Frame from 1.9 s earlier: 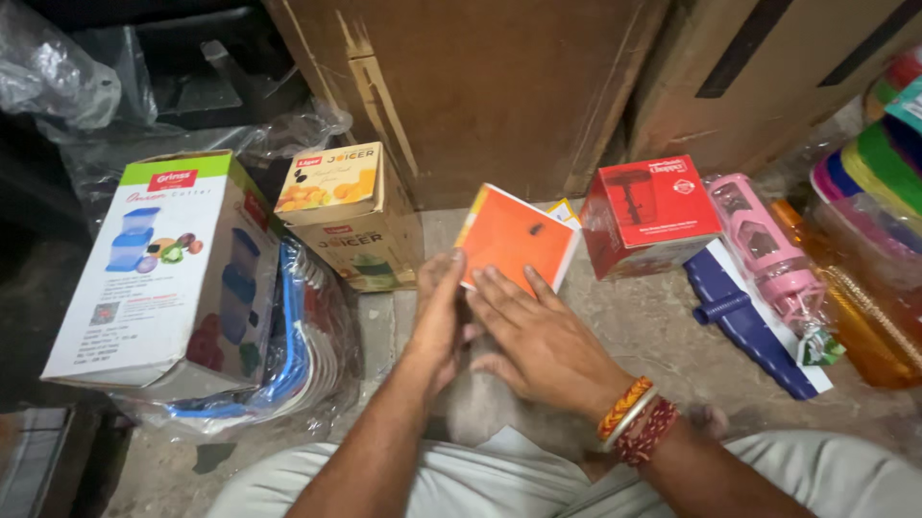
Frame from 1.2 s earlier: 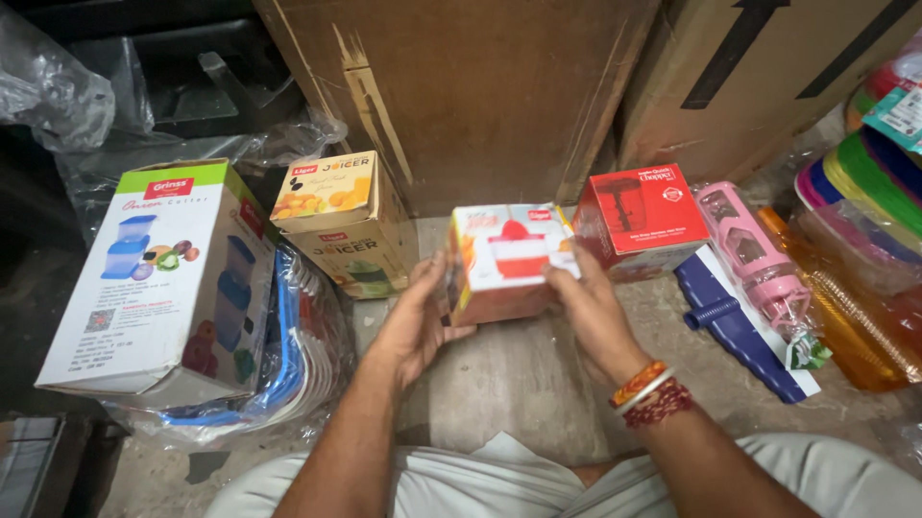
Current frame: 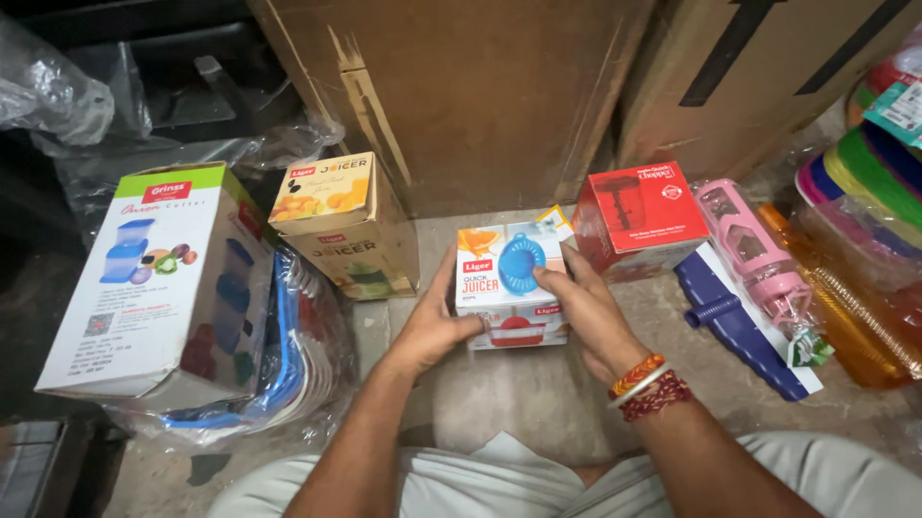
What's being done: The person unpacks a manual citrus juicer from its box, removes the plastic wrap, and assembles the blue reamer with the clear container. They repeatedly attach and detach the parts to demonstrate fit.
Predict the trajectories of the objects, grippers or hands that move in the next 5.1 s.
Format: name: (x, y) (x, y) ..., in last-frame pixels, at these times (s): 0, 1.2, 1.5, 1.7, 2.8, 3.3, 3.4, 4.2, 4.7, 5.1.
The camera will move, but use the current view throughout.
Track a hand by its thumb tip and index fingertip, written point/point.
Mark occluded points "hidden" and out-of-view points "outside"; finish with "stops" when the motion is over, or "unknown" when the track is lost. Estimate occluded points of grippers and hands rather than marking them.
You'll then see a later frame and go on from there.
white and orange Quick Juicer box: (510, 282) (505, 275) (503, 283) (497, 283) (490, 283) (487, 284) (502, 282) stops
left hand: (485, 325)/(462, 241) (467, 309)/(455, 273) (474, 307)/(458, 285) (481, 312)/(460, 286) (480, 316)/(462, 276) (479, 315)/(458, 276) (476, 314)/(457, 278) (492, 327)/(467, 277) (496, 329)/(470, 277) (499, 322)/(469, 277)
right hand: (541, 273)/(542, 247) (555, 296)/(549, 279) (534, 311)/(555, 285) (526, 314)/(525, 273) (503, 301)/(494, 262) (508, 288)/(505, 263) (513, 233)/(531, 226) (535, 230)/(538, 178) (511, 329)/(527, 254) (529, 332)/(529, 264)

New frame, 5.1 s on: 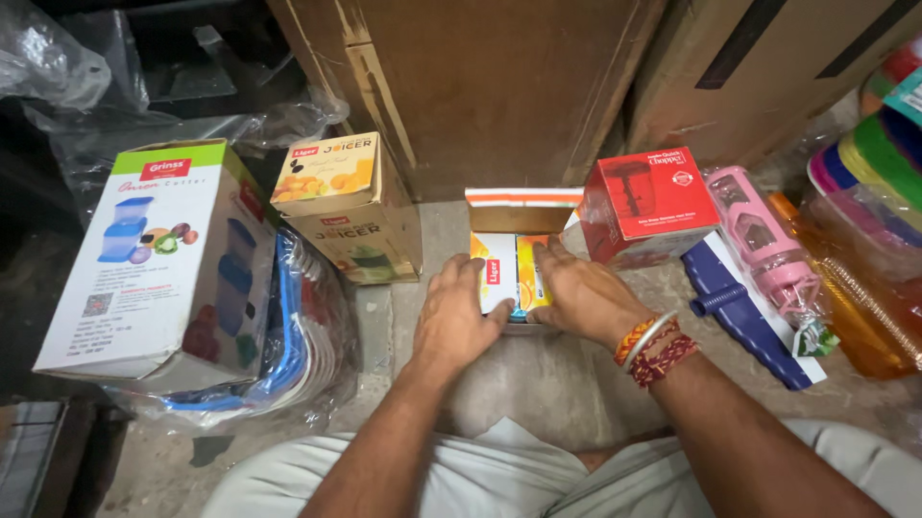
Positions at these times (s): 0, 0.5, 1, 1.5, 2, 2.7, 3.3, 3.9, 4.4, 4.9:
white and orange Quick Juicer box: (516, 266) (513, 264) (523, 263) (511, 275) (509, 256) (500, 268) (500, 267) (511, 282) (453, 240) (480, 225)
blue juicer reamer: (494, 295) (494, 295) (494, 295) (494, 295) (494, 295) (478, 274) (457, 272) (456, 250) (490, 226) (606, 165)
clear juicer container: hidden hidden hidden hidden hidden hidden hidden (501, 265) (518, 239) (590, 184)
clear plastic wrap bag: hidden hidden (507, 271) (507, 271) (507, 271) (498, 269) (483, 267) (502, 251) (518, 234) (596, 176)
left hand: (507, 306)/(477, 260) (511, 309)/(475, 271) (478, 276)/(463, 258) (464, 281)/(445, 243) (452, 278)/(442, 252) (448, 278)/(450, 273) (457, 275)/(456, 278) (461, 269)/(455, 270) (427, 253)/(434, 246) (459, 240)/(420, 204)
right hand: (538, 318)/(540, 248) (555, 299)/(551, 237) (573, 262)/(571, 229) (560, 265)/(567, 267) (507, 226)/(531, 204) (513, 285)/(551, 266) (479, 308)/(520, 234) (510, 275)/(539, 197) (558, 242)/(575, 189) (658, 168)/(626, 138)

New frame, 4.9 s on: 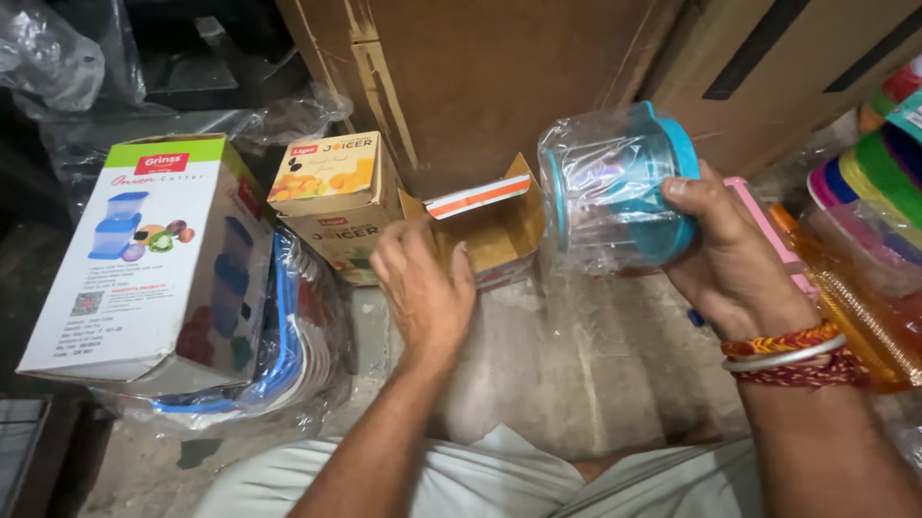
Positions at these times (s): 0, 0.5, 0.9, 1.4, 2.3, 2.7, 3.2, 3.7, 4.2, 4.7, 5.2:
white and orange Quick Juicer box: (483, 233) (498, 212) (476, 220) (456, 233) (470, 239) (457, 266) (470, 284) (485, 275) (490, 277) (495, 287) (524, 306)
blue juicer reamer: (660, 184) (631, 194) (572, 204) (546, 222) (620, 105) (535, 154) (551, 187) (546, 197) (544, 230) (529, 232) (500, 227)
clear juicer container: (598, 194) (579, 205) (531, 230) (524, 264) (567, 131) (529, 214) (549, 242) (534, 243) (526, 265) (514, 257) (491, 261)
clear plastic wrap bag: (608, 187) (589, 200) (544, 222) (532, 251) (579, 125) (538, 202) (553, 229) (542, 227) (537, 249) (526, 243) (497, 234)
left hand: (461, 248)/(423, 211) (439, 176)/(454, 139) (455, 159)/(451, 119) (427, 253)/(390, 247) (462, 296)/(450, 270) (391, 259)/(385, 251) (460, 273)/(439, 260) (450, 288)/(427, 263) (466, 290)/(447, 274) (463, 290)/(433, 279) (448, 261)/(443, 244)
right hand: (669, 180)/(633, 149) (619, 192)/(639, 168) (564, 231)/(569, 180) (543, 247)/(547, 203) (606, 113)/(601, 75) (539, 188)/(526, 146) (543, 222)/(557, 167) (542, 248)/(555, 162) (537, 284)/(548, 196) (516, 291)/(539, 197) (503, 257)/(515, 218)

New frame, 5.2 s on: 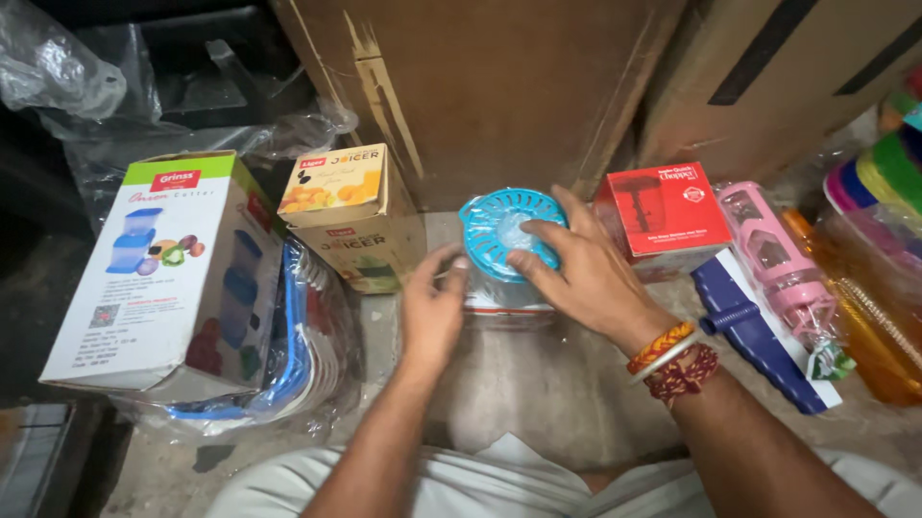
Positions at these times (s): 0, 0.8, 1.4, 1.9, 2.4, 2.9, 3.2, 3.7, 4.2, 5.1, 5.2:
blue juicer reamer: (513, 235) (499, 229) (520, 253) (516, 247) (526, 253) (533, 250) (522, 245) (535, 249) (546, 259) (559, 220) (564, 213)
clear juicer container: (504, 268) (461, 252) (470, 254) (468, 258) (478, 260) (484, 262) (476, 260) (486, 257) (498, 249) (517, 240) (518, 237)
clear plastic wrap bag: (510, 242) (481, 238) (494, 252) (502, 251) (505, 252) (525, 242) (508, 242) (521, 249) (526, 250) (526, 229) (523, 225)
left hand: (462, 266)/(457, 248) (416, 230)/(482, 220) (437, 242)/(482, 226) (429, 241)/(488, 227) (440, 241)/(493, 231) (443, 243)/(498, 235) (431, 242)/(492, 233) (440, 241)/(494, 234) (445, 241)/(497, 235) (457, 251)/(466, 255) (448, 257)/(460, 253)
right hand: (516, 264)/(529, 225) (533, 242)/(529, 244) (549, 271)/(539, 263) (568, 203)/(555, 223) (553, 249)/(548, 217) (631, 174)/(643, 173) (571, 233)/(553, 215) (606, 238)/(610, 222) (551, 274)/(554, 257) (539, 263)/(551, 223) (546, 251)/(557, 225)

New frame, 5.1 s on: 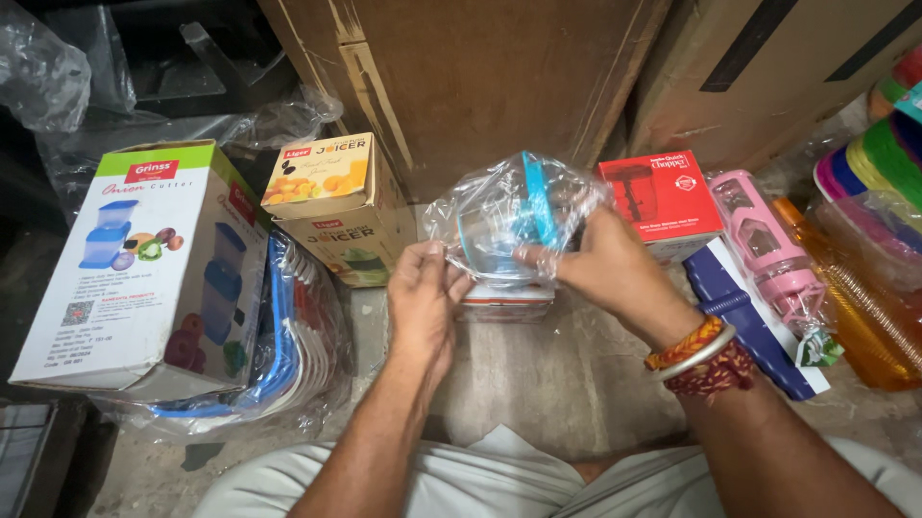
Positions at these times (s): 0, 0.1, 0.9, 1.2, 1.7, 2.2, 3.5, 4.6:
blue juicer reamer: (539, 209) (544, 201) (541, 222) (543, 227) (549, 228) (555, 231) (570, 225) (530, 194)
clear juicer container: (497, 230) (498, 227) (492, 260) (500, 260) (515, 258) (523, 241) (576, 181) (494, 240)
clear plastic wrap bag: (507, 219) (504, 215) (488, 254) (488, 259) (499, 256) (467, 243) (444, 218) (387, 257)
left hand: (437, 244)/(447, 247) (429, 250)/(441, 246) (417, 231)/(465, 223) (445, 234)/(474, 224) (455, 238)/(482, 220) (419, 219)/(442, 202) (467, 247)/(448, 240) (453, 244)/(462, 202)
right hand: (520, 253)/(531, 212) (527, 240)/(538, 213) (533, 244)/(545, 186) (533, 262)/(548, 190) (534, 267)/(542, 193) (565, 237)/(559, 181) (631, 170)/(588, 160) (526, 252)/(532, 184)

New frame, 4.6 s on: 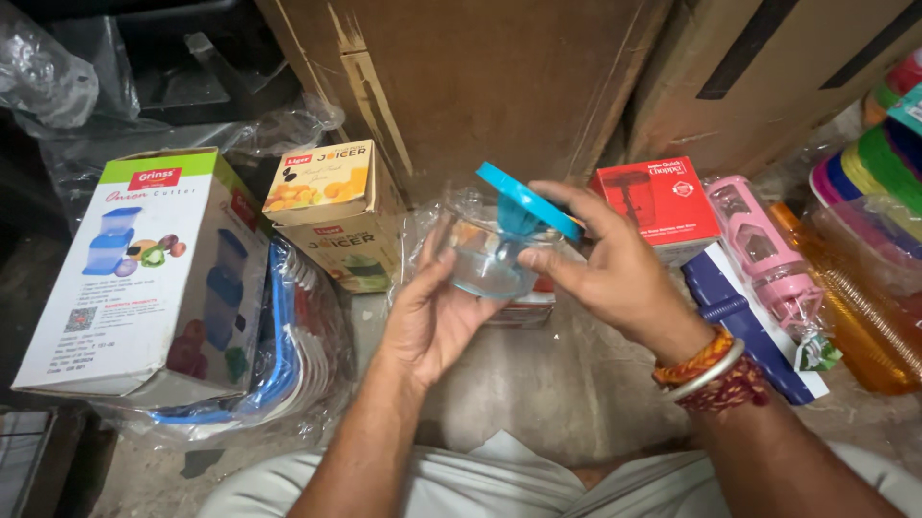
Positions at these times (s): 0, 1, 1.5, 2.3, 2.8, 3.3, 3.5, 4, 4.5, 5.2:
blue juicer reamer: (527, 204) (569, 186) (476, 223) (460, 235) (471, 237) (451, 224) (457, 225) (432, 236) (448, 243) (467, 254)
clear juicer container: (493, 250) (526, 216) stops
left hand: (451, 254)/(460, 211) (476, 258)/(456, 216) (464, 240)/(476, 206) (437, 234)/(477, 216) (449, 237)/(488, 219) (441, 231)/(480, 202) (426, 224)/(467, 199) (408, 217)/(450, 203) (425, 217)/(467, 208) (446, 218)/(488, 213)
right hand: (524, 261)/(529, 194) (603, 182)/(589, 156) (452, 305)/(468, 217) (451, 318)/(487, 206) (447, 319)/(484, 203) (420, 262)/(463, 170) (408, 303)/(448, 209) (413, 328)/(458, 219) (427, 333)/(472, 224) (458, 359)/(466, 299)

